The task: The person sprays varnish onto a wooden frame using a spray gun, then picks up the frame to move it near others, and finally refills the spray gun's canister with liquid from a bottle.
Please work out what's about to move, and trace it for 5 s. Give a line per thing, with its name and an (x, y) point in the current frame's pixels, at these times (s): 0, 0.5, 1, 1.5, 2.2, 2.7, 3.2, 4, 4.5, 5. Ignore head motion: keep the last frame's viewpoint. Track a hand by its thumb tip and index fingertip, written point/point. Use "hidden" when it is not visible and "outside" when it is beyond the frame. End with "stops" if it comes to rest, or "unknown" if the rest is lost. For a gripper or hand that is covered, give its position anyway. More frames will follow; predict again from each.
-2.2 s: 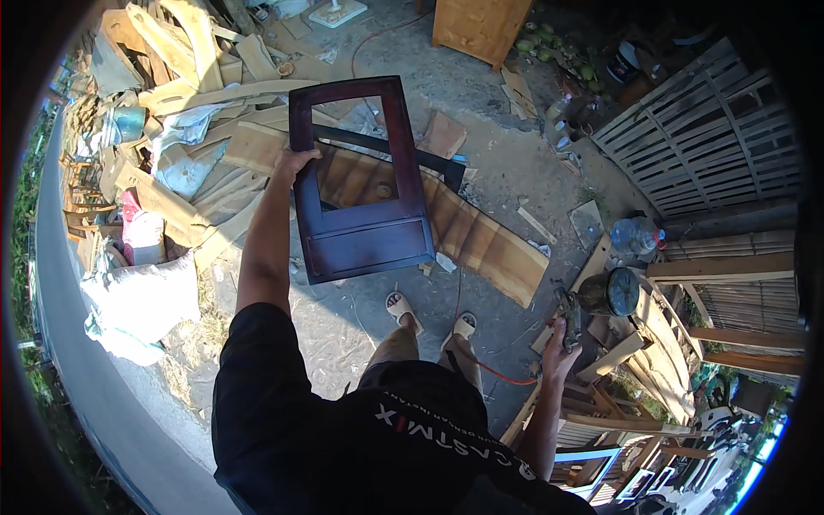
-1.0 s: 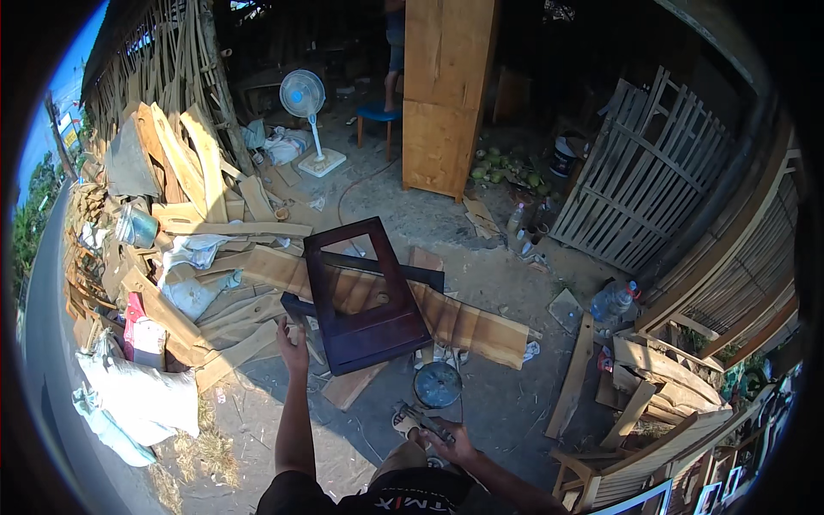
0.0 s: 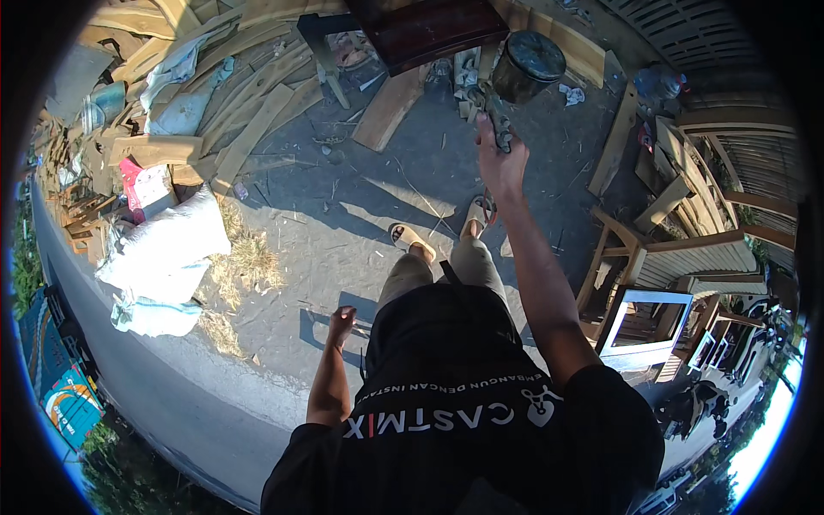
metal spray gun with canister: (512, 88) (456, 79) (534, 65) (543, 62) (483, 81) (561, 72) (523, 71) (565, 63) (522, 33) (436, 38)
left hand: (355, 308)/(354, 308) (358, 266)/(356, 262) (355, 296)/(353, 296) (361, 283)/(358, 279) (359, 293)/(357, 292) (366, 288)/(362, 287) (375, 283)/(372, 279) (394, 282)/(390, 280) (407, 290)/(402, 288) (353, 248)/(353, 248)
right hand: (479, 120)/(484, 130) (436, 122)/(446, 130) (508, 84)/(506, 99) (519, 88)/(519, 98) (464, 117)/(469, 119) (536, 87)/(531, 106) (509, 105)/(506, 106) (551, 86)/(547, 94) (513, 65)/(515, 65) (432, 78)/(442, 87)

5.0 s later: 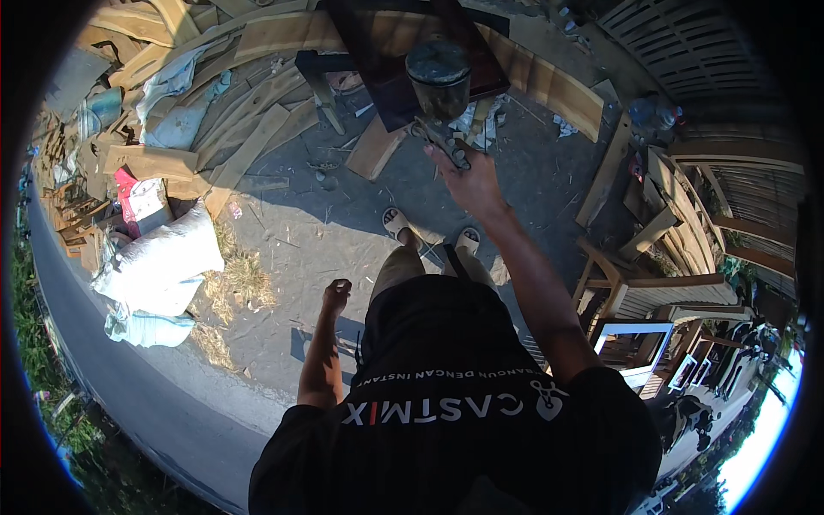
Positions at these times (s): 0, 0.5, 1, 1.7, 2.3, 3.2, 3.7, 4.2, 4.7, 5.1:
metal spray gun with canister: (438, 103) (570, 116) (579, 114) (509, 98) (512, 96) (429, 93) (538, 65) (421, 82) (445, 127) (495, 137)
left hand: (348, 282)/(348, 280) (386, 167)/(373, 134) (438, 124)/(429, 73) (351, 134)/(326, 114) (336, 265)/(322, 259) (337, 246)/(324, 239) (340, 238)/(328, 230) (339, 237)/(327, 229) unknown
right hand: (431, 150)/(440, 154) (536, 141)/(527, 152) (550, 137)/(539, 145) (489, 141)/(497, 145) (486, 133)/(491, 145) (414, 143)/(424, 144) (505, 95)/(515, 103) (406, 129)/(417, 130) (427, 179)/(439, 180) (467, 176)/(473, 180)

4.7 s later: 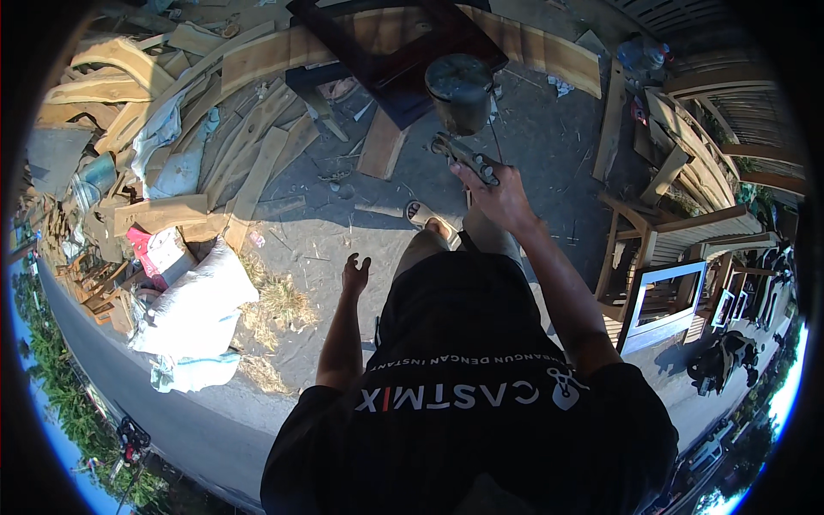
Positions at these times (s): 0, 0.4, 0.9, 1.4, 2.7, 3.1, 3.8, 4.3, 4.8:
metal spray gun with canister: (458, 116) (509, 115) (572, 99) (508, 116) (547, 30) outside outside outside outside
right hand: (454, 170)/(465, 168) (492, 159)/(496, 162) (554, 131)/(553, 130) (509, 164)/(507, 160) (542, 58)/(544, 65) outside outside outside outside

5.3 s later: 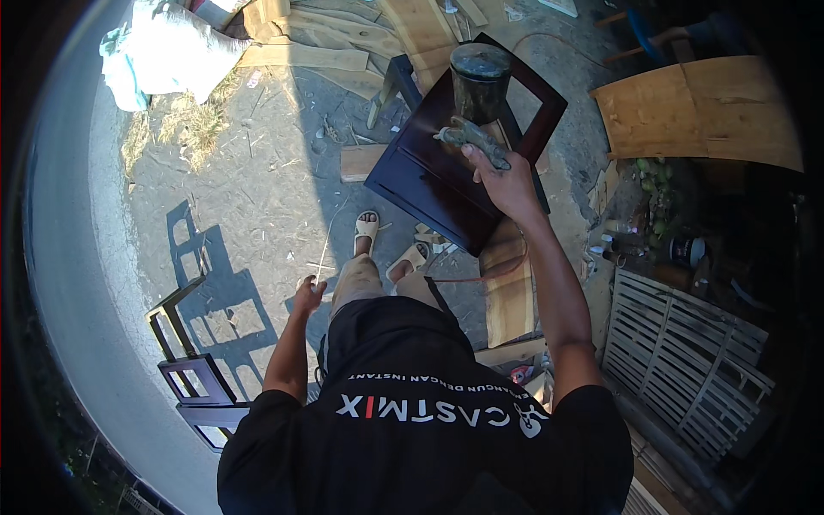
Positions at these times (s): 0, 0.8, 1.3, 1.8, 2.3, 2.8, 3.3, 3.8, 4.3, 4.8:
metal spray gun with canister: (476, 106) (521, 88) (554, 47) (520, 122) (537, 111) (577, 104) (551, 65) (590, 101) (579, 187) (550, 251)
left hand: (326, 284)/(312, 276) (329, 289)/(316, 282) (323, 286)/(310, 278) (326, 283)/(313, 275) (327, 285)/(314, 277) (297, 242)/(287, 232) (302, 226)/(294, 216) (300, 229)/(293, 219) (301, 209)/(296, 198) (307, 200)/(302, 186)
right hand: (466, 150)/(474, 167) (502, 122)/(510, 141) (531, 71)/(543, 93) (506, 162)/(507, 174) (514, 142)/(513, 155) (549, 117)/(555, 135) (524, 80)/(535, 102) (558, 106)/(567, 130) (547, 205)/(547, 215) (512, 280)/(513, 285)

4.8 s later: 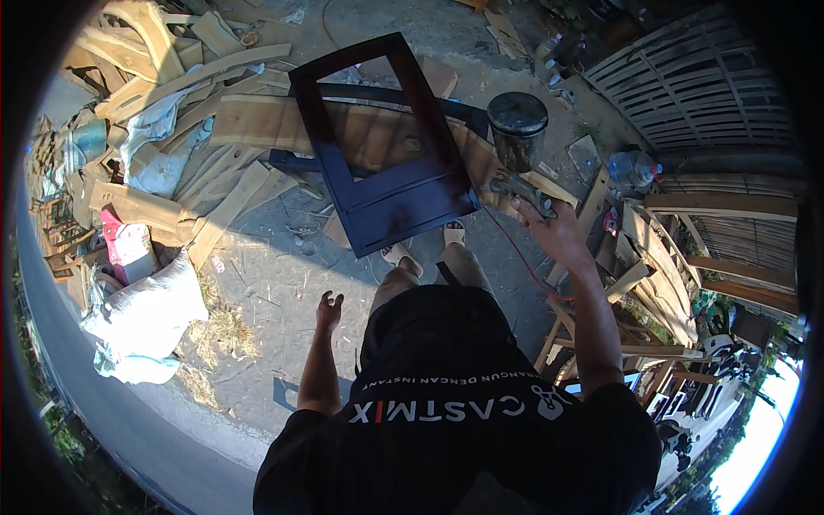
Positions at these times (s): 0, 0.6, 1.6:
metal spray gun with canister: (518, 152) (454, 24) (516, 179)
left hand: (342, 295)/(329, 290) (379, 324)/(363, 326) (449, 330)/(433, 332)
right hand: (516, 205)/(522, 204) (457, 61)/(471, 66) (532, 223)/(529, 212)

